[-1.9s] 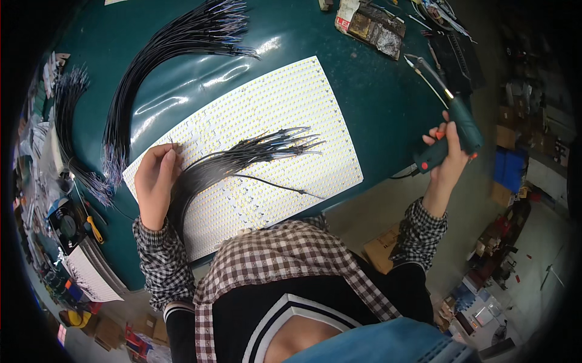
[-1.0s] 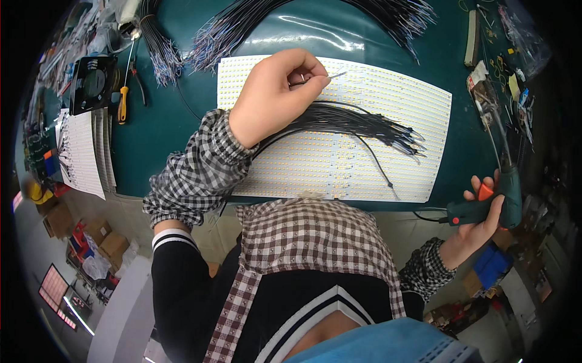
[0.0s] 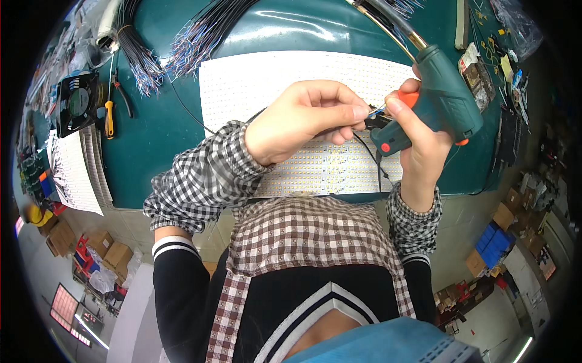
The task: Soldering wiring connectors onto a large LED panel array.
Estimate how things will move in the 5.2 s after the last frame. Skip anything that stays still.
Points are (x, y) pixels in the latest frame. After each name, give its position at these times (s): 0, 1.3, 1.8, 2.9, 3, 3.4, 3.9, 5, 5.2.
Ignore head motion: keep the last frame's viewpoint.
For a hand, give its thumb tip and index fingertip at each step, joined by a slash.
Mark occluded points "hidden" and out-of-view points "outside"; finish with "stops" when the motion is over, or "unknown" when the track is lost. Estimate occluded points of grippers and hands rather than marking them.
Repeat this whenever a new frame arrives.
green soldering gun: (438, 93) (431, 90) (428, 91) (435, 88) (453, 103) (460, 134) (452, 154) (431, 150) (428, 149)
single black cable: (341, 125) (348, 108) (350, 117) (348, 112) (301, 89) (300, 59) (313, 69) stops
left hand: (361, 114)/(366, 116) (355, 96)/(361, 99) (361, 104)/(366, 106) (349, 104)/(356, 109) (338, 90)/(340, 90) (317, 57)/(311, 53) (329, 68)/(323, 62) stops
right hand: (393, 105)/(414, 70) (384, 100)/(400, 82) (379, 104)/(397, 82) (391, 97)/(407, 78) (410, 104)/(422, 86) (431, 137)/(442, 113) (439, 168)/(437, 142) (411, 161)/(403, 159) (409, 161)/(403, 158)

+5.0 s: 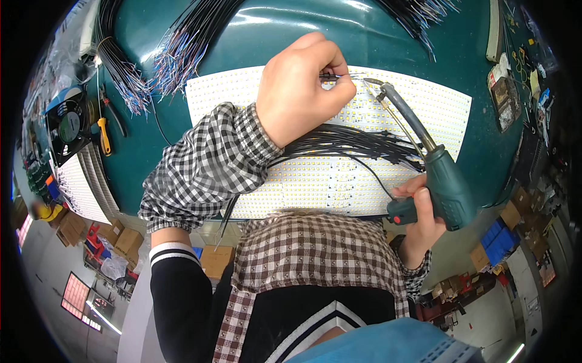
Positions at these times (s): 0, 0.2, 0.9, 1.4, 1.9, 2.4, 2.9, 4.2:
green soldering gun: (444, 177) (442, 176) (440, 172) (439, 172) (459, 178) (496, 200) (509, 198) (505, 199)
single black cable: (326, 78) (326, 77) (326, 77) (327, 76) (325, 74) (320, 78) (313, 76) (309, 72)
left hand: (343, 79)/(335, 73) (344, 79)/(335, 75) (343, 78)/(335, 74) (342, 75)/(337, 71) (341, 74)/(334, 71) (341, 82)/(332, 79) (332, 77)/(324, 76) (332, 74)/(323, 72)
right hand: (422, 188)/(414, 182) (420, 188)/(414, 181) (417, 185)/(412, 177) (417, 186)/(413, 176) (444, 190)/(435, 173) (504, 201)/(497, 184) (512, 194)/(506, 182) (500, 196)/(500, 187)

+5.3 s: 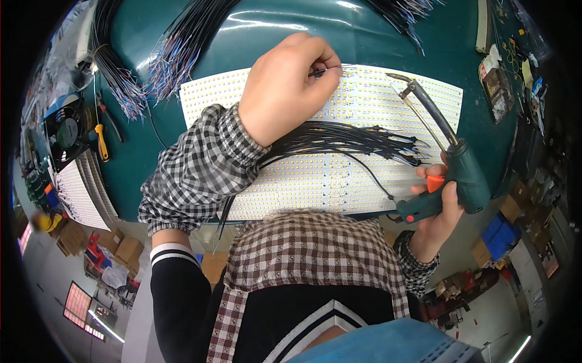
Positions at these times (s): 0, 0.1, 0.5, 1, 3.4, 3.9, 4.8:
green soldering gun: (464, 168) (463, 167) (463, 166) (457, 166) (441, 169) (447, 173) (478, 185)
single black cable: (316, 73) (317, 74) (318, 74) (324, 73) hidden (330, 76) (269, 87)
right hand: (453, 181)/(446, 153) (452, 181)/(445, 153) (453, 179)/(446, 153) (445, 180)/(440, 151) (417, 183)/(415, 170) (425, 185)/(419, 175) (469, 192)/(465, 161)

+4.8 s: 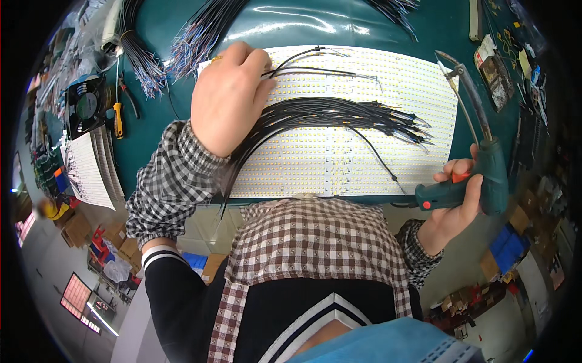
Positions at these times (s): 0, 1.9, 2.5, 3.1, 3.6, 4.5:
green soldering gun: (488, 168) (503, 186) (502, 172) (502, 162) (498, 154) (464, 133)
single black cable: (284, 63) (272, 84) stops
single black cable: (296, 68) (281, 69) (281, 69) (224, 90) (289, 77) (323, 128)
right hand: (479, 174)/(473, 146) (502, 193)/(498, 163) (500, 179)/(493, 148) (498, 172)/(489, 142) (495, 163)/(484, 132) (413, 144)/(433, 116)

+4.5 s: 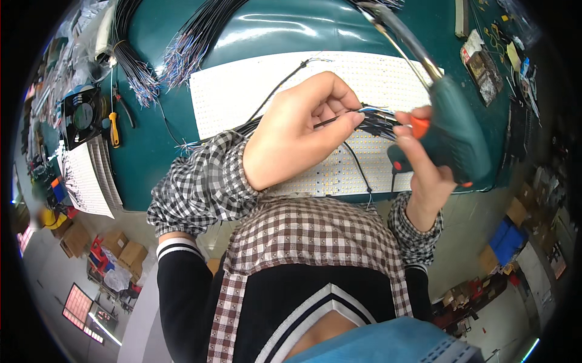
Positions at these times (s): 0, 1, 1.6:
green soldering gun: (453, 123) (458, 127) (464, 126)
single black cable: (326, 122) (356, 140) (350, 141)
left hand: (354, 123)/(351, 109) (377, 141)/(373, 129) (379, 137)/(375, 125)

